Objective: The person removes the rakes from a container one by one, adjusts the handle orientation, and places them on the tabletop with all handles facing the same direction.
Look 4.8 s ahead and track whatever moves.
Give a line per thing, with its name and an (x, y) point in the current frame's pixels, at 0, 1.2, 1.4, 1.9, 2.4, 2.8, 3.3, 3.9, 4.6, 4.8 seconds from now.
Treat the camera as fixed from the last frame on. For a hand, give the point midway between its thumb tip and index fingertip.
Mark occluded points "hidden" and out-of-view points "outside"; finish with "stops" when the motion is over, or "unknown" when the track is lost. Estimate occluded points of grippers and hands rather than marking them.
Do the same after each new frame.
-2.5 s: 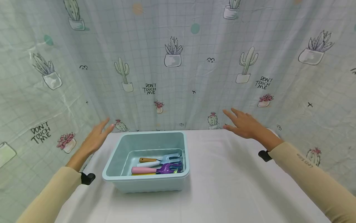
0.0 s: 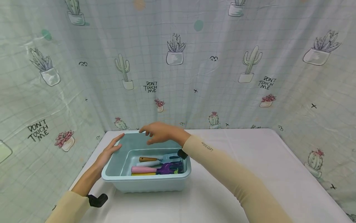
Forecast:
light blue plastic hand rake: (160, 162) (160, 162) (159, 162) (158, 161) (158, 159) (157, 158) (157, 156) (155, 154) stops
right hand: (141, 140) (146, 163) (147, 165) (148, 163) (146, 161) (144, 159) (144, 159) (142, 156) (141, 154) (141, 153)

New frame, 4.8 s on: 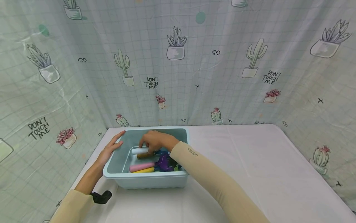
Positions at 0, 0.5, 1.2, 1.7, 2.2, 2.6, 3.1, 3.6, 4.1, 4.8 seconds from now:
light blue plastic hand rake: (156, 150) (155, 149) (154, 138) (162, 129) (180, 121) (191, 118) (203, 118) (213, 118) (221, 119) (228, 127)
right hand: (142, 151) (139, 152) (139, 139) (148, 130) (165, 122) (177, 119) (189, 118) (199, 119) (207, 118) (215, 125)

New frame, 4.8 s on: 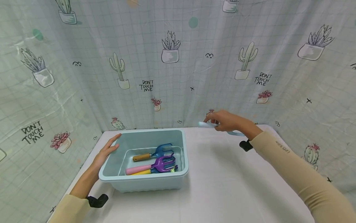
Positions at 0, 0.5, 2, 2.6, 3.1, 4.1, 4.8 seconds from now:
light blue plastic hand rake: (222, 128) (223, 134) (222, 146) stops
right hand: (209, 126) (211, 134) (211, 147) (210, 146) (212, 147) (206, 131) (170, 125)

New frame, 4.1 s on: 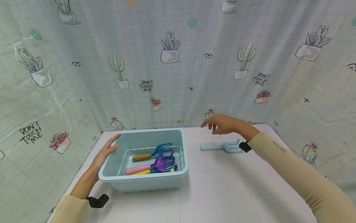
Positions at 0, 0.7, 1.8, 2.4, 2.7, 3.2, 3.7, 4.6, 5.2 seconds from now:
dark blue rake with wooden handle: (152, 155) (152, 155) (152, 155) (152, 155) (152, 155) (152, 154) (152, 155) (152, 150) (150, 148)
right hand: (206, 131) (170, 125) (136, 147) (136, 156) (136, 157) (136, 160) (137, 160) (134, 157) (134, 155)

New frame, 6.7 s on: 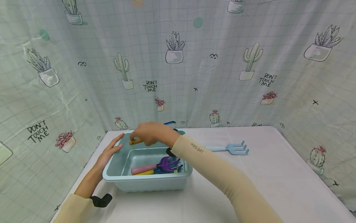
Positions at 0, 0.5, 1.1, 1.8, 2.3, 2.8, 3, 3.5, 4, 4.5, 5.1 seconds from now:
dark blue rake with wooden handle: (155, 136) (163, 127) (185, 119) (203, 119) (217, 121) (226, 133) (228, 140) (230, 153) (230, 163) stops
right hand: (137, 143) (145, 134) (168, 122) (187, 120) (202, 120) (211, 133) (212, 140) (215, 154) (216, 162) stops

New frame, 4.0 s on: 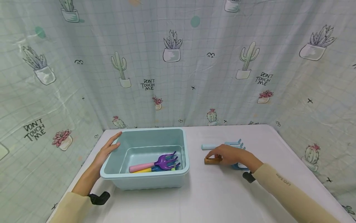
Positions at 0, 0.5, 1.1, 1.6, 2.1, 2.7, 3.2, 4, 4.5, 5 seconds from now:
right hand: (213, 160) (213, 162) (212, 162) (213, 162) (213, 163) (212, 162) (211, 157) (198, 137) (181, 131) (156, 136)

